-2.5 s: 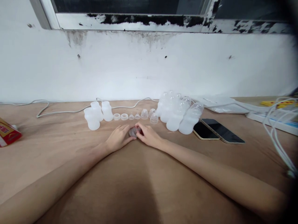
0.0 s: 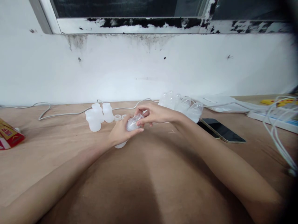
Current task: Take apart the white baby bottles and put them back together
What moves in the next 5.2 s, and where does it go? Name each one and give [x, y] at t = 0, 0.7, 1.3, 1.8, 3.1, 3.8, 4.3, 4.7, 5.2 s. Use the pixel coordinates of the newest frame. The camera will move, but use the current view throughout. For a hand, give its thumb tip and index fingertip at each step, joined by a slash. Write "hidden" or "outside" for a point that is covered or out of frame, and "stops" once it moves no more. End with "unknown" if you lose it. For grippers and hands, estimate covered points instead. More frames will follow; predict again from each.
white baby bottle body: [125, 135] [118, 136] [121, 136] [130, 134] [125, 136] [110, 123] [104, 125] [104, 125] [107, 121]
clear dome cap: [138, 119] [142, 115] [149, 120] stops
white screw ring: [134, 123] [124, 121] [130, 122] [137, 129] [136, 125] [141, 128] [139, 133] [140, 134] [138, 134]
clear bottle nipple: hidden [127, 117] [133, 118] hidden [138, 122] [143, 126] [140, 130] stops
left hand: [143, 130]/[137, 122] [133, 121]/[132, 120] [138, 128]/[132, 119] [142, 136]/[137, 122] [142, 135]/[137, 119] [123, 122]/[117, 113] [113, 118]/[111, 112] [105, 125]/[109, 117] [110, 121]/[113, 112]
right hand: [138, 125]/[138, 119] [146, 117]/[142, 112] [139, 116]/[139, 110] [131, 126]/[139, 131] [136, 126]/[133, 121] [145, 132]/[141, 126] [142, 135]/[138, 130] [142, 134]/[139, 131] [139, 133]/[137, 131]

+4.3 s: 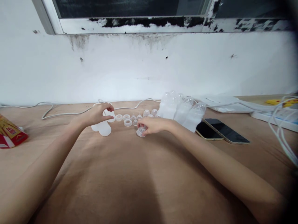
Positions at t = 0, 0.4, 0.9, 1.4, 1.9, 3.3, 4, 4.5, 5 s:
white baby bottle body: [106, 125] [106, 124] [109, 120] stops
white screw ring: [141, 133] [142, 134] [139, 134] [132, 134] [121, 128] [120, 123] stops
clear bottle nipple: [142, 129] [142, 130] [140, 130] [134, 129] [143, 126] [143, 122] stops
left hand: [114, 117]/[113, 112] [107, 124]/[111, 117] [111, 121]/[114, 111] [134, 138]/[132, 133] [121, 131]/[117, 128] [88, 107]/[99, 109] [90, 106]/[103, 110] [92, 106]/[104, 110] [70, 90]/[75, 85]
right hand: [143, 135]/[140, 130] [143, 133]/[141, 131] [141, 133]/[139, 131] [135, 131]/[133, 131] [145, 125]/[144, 125] [147, 132]/[145, 132] [146, 135]/[144, 136] [163, 110]/[164, 100] [169, 106]/[171, 101]

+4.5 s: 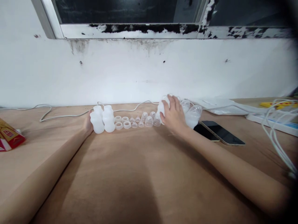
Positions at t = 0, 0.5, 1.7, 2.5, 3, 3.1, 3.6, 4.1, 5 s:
white baby bottle body: [164, 114] [169, 117] [129, 133] [127, 133] [132, 137] [132, 135] [133, 137] [132, 137] [132, 140]
clear dome cap: hidden hidden [143, 131] [159, 124] [161, 126] stops
white screw ring: hidden hidden [137, 132] [132, 130] [137, 135] [138, 132] [138, 135] [139, 134] [139, 138]
clear bottle nipple: hidden hidden hidden [136, 128] [141, 133] [141, 130] [141, 132] [142, 133] [143, 137]
left hand: [91, 109]/[102, 112] [69, 93]/[75, 88] [143, 138]/[137, 126] [140, 136]/[135, 126] [141, 142]/[139, 126] [139, 143]/[136, 128] [136, 142]/[135, 132] [134, 143]/[134, 132] [137, 146]/[136, 133]
right hand: [161, 113]/[161, 103] [166, 109]/[168, 104] [141, 134]/[138, 127] [156, 129]/[161, 126] [137, 134]/[140, 134] [137, 133]/[141, 133] [137, 133]/[138, 132] [138, 140]/[135, 133] [141, 148]/[137, 136]

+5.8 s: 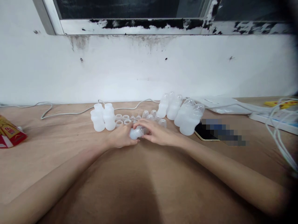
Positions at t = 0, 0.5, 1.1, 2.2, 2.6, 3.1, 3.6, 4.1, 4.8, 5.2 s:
white baby bottle body: [132, 134] [103, 140] [93, 130] [95, 128] stops
white screw ring: [140, 131] [144, 138] [142, 137] [136, 136] [132, 133] [129, 130] [128, 129] stops
clear bottle nipple: [144, 131] [146, 136] [143, 134] [137, 132] [133, 129] [137, 126] stops
white baby bottle body: [189, 124] [189, 124] [189, 124] [189, 124] [189, 124] [189, 124] [189, 124] [190, 126] [133, 139] [132, 142]
clear dome cap: [199, 110] [199, 110] [199, 110] [199, 110] [199, 110] [199, 110] [199, 110] [176, 121] [146, 136] [144, 140]
left hand: [139, 140]/[136, 130] [110, 140]/[104, 131] [101, 134]/[95, 131] [120, 141]/[116, 133] [137, 137]/[132, 128] [130, 134]/[129, 130] [128, 132]/[129, 128] [130, 133]/[129, 128] [141, 146]/[139, 135] [139, 146]/[135, 136]
right hand: [143, 136]/[134, 130] [144, 141]/[139, 133] [140, 132]/[142, 133] [137, 133]/[133, 130] [134, 130]/[130, 127] [137, 127]/[138, 125] [137, 128]/[138, 123] [182, 110]/[189, 99] [138, 138]/[140, 134] [137, 144]/[134, 137]

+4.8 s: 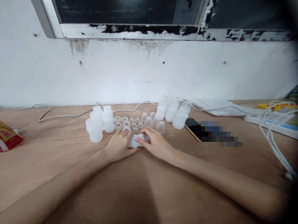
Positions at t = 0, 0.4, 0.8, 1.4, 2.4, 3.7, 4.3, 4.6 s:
white baby bottle body: [132, 142] [131, 145] [132, 144] [130, 143] [125, 139] [126, 137] [108, 134] [107, 132]
clear dome cap: [144, 139] [142, 142] [143, 144] [146, 141] [152, 128] hidden [152, 128] [152, 128]
white screw ring: [140, 140] [137, 143] [138, 144] [139, 141] [132, 135] [136, 132] [137, 143] [136, 142]
clear bottle nipple: hidden hidden hidden hidden [138, 134] [141, 132] [140, 140] [140, 141]
left hand: [140, 149]/[138, 137] [138, 148]/[134, 138] [141, 149]/[132, 140] [140, 151]/[133, 138] [134, 143]/[129, 133] [137, 144]/[129, 136] [116, 127]/[114, 120] [114, 131]/[114, 123]
right hand: [137, 140]/[138, 137] [135, 147]/[133, 140] [139, 150]/[132, 139] [137, 148]/[136, 138] [151, 134]/[149, 123] [143, 135]/[140, 132] [141, 144]/[138, 141] [140, 144]/[138, 140]

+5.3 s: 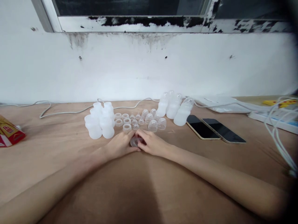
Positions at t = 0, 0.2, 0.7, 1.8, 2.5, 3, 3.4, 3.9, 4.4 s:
white screw ring: [135, 142] [132, 142] [123, 137] hidden [118, 128] stops
clear bottle nipple: [138, 141] [137, 140] [144, 126] stops
white baby bottle body: [182, 115] [182, 115] [182, 115] [181, 116] [141, 141] [126, 145] [123, 143] stops
clear dome cap: [189, 102] [189, 102] [189, 102] hidden [158, 132] [144, 139] [171, 136] [165, 129] [165, 128]
screw ring with clear nipple: hidden hidden hidden hidden [152, 135] [138, 141] [135, 138] [136, 140] [137, 139]
left hand: [140, 147]/[138, 138] [137, 149]/[136, 137] [123, 139]/[121, 134] [122, 128]/[126, 123] [149, 148]/[145, 123] [141, 147]/[139, 135] [141, 145]/[134, 130] [140, 146]/[135, 132] [141, 147]/[137, 129]
right hand: [139, 141]/[136, 139] [139, 139]/[135, 138] [144, 129]/[144, 127] [178, 102]/[184, 93] [151, 136]/[154, 130] [138, 143]/[138, 137] [168, 137]/[173, 134] [162, 131]/[160, 119] [138, 137]/[145, 143]

